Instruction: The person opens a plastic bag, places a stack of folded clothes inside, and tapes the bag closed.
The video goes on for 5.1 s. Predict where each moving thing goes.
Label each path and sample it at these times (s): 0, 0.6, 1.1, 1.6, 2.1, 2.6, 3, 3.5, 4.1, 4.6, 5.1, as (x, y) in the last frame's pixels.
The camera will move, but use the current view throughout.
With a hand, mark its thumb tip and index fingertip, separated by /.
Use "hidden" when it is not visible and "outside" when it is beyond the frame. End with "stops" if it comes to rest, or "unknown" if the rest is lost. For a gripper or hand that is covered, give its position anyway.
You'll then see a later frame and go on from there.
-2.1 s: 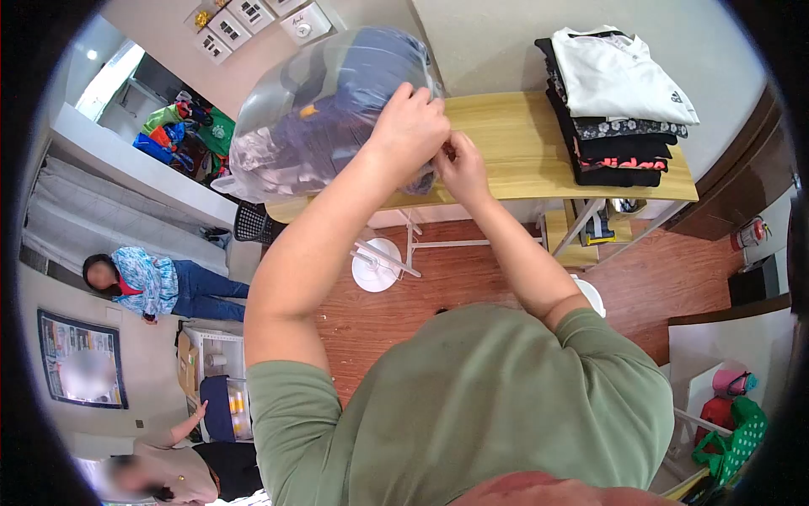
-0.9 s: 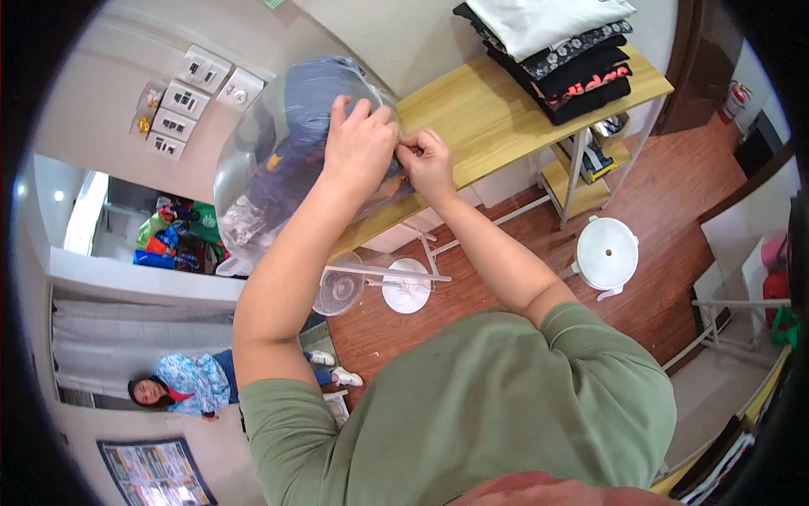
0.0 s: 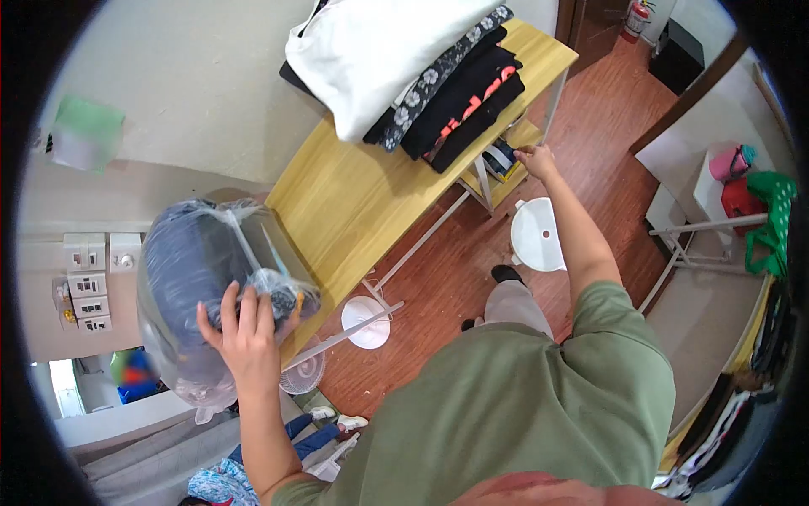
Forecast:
clear plastic bag of folded clothes: (217, 293) (218, 285) (202, 342) (203, 351) (221, 308) (220, 288) (200, 330) (197, 353) (209, 319) (228, 337) (226, 365)
left hand: (264, 312)/(262, 298) (265, 310)/(261, 296) (261, 322)/(261, 313) (261, 324)/(260, 314) (269, 312)/(260, 273) (258, 317)/(245, 286) (243, 328)/(230, 307) (230, 322)/(227, 319) (220, 402)/(216, 393) (253, 419)/(252, 393) (273, 441)/(263, 388)
right hand: (517, 154)/(525, 148) (522, 162)/(528, 166) (355, 254)/(356, 258) (275, 301)/(304, 331) (518, 164)/(524, 158) (512, 153)/(516, 153) (520, 159)/(516, 159) (246, 288)/(263, 310) (255, 255)/(278, 253) (265, 278)/(261, 232) (238, 315)/(225, 278)

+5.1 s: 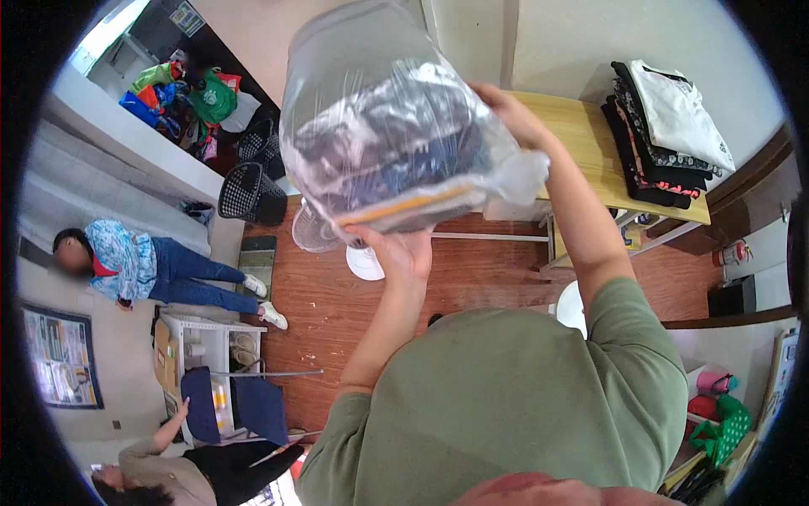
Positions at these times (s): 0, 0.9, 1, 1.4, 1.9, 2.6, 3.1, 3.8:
clear plastic bag of folded clothes: (389, 126) (416, 120) (410, 113) (406, 113) (401, 113) (386, 109) (395, 112) (397, 123)
left hand: (345, 233)/(381, 183) (514, 145)/(510, 126) (506, 146)/(495, 142) (497, 171)/(495, 169) (501, 164)/(500, 162) (492, 159)/(496, 155) (501, 166)/(501, 164) (481, 205)/(471, 198)
right hand: (469, 113)/(464, 87) (534, 197)/(532, 185) (537, 208)/(530, 197) (536, 172)/(531, 160) (514, 176)/(513, 167) (529, 191)/(516, 177) (511, 185)/(502, 172) (487, 180)/(477, 184)

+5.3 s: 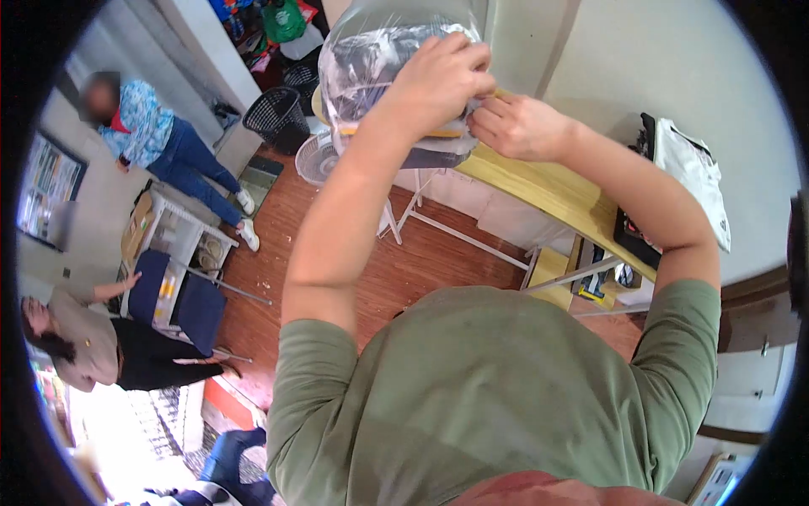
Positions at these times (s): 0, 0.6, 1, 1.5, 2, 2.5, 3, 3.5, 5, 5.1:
clear plastic bag of folded clothes: (398, 78) (409, 90) (410, 88) (412, 97) (416, 95) (416, 97) (415, 94) (417, 84) (501, 99) (493, 100)
left hand: (472, 92)/(477, 84) (437, 152)/(434, 147) (457, 124)/(443, 116) (462, 133)/(445, 135) (456, 132)/(447, 132) (460, 136)/(452, 136) (457, 132)/(451, 132) (441, 134)/(439, 134) (381, 85)/(395, 81) (376, 87)/(390, 85)
right hand: (491, 132)/(489, 123) (466, 146)/(463, 147) (475, 108)/(466, 107) (477, 115)/(466, 118) (467, 124)/(468, 120) (460, 121)/(460, 115) (475, 122)/(474, 119) (440, 27)/(429, 17) (605, 296)/(609, 295) (601, 288)/(606, 287)

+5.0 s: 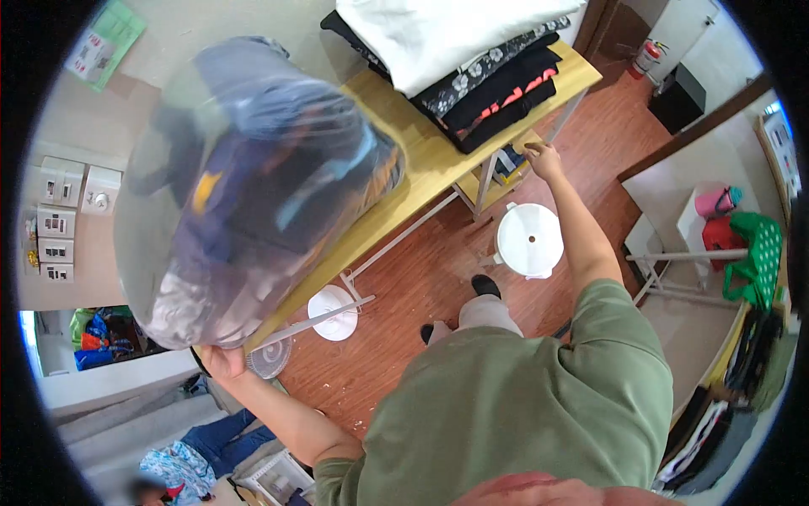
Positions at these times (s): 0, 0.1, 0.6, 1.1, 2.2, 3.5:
clear plastic bag of folded clothes: (250, 196) (251, 200) (245, 201) (248, 205) (224, 281) (246, 195)
left hand: (202, 336)/(202, 312) (203, 337)/(205, 315) (206, 339)/(206, 317) (205, 329)/(209, 303) (206, 322)/(210, 284) (202, 335)/(204, 318)
right hand: (525, 155)/(528, 148) (515, 150)/(517, 142) (524, 160)/(524, 161) (494, 224)/(495, 214) (198, 311)/(190, 291) (517, 151)/(518, 146)

